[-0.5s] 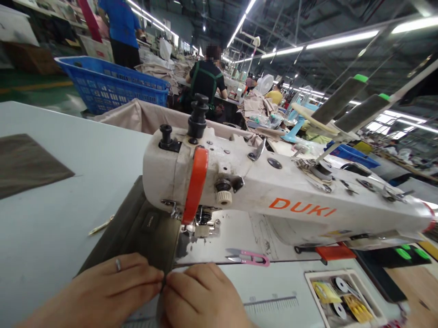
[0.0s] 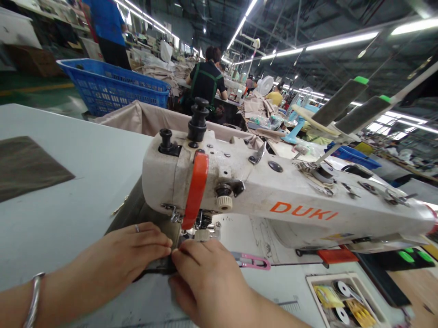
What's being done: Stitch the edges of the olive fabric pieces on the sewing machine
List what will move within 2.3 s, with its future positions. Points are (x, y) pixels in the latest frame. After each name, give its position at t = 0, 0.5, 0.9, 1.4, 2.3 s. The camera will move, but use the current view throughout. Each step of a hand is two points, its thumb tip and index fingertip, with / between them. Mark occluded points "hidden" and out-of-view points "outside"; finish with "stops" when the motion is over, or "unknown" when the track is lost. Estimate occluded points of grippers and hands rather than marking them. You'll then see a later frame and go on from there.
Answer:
olive fabric piece with stitched edges: (140, 221) (152, 248) (151, 249) (118, 269) (100, 264)
left hand: (156, 249)/(178, 244) (162, 217)/(172, 222) (160, 213)/(165, 222) (145, 249)/(149, 258) (137, 305)/(164, 280)
right hand: (171, 282)/(171, 264) (178, 256)/(176, 243) (176, 256)/(176, 244) (182, 263)/(170, 254) (175, 282)/(174, 276)

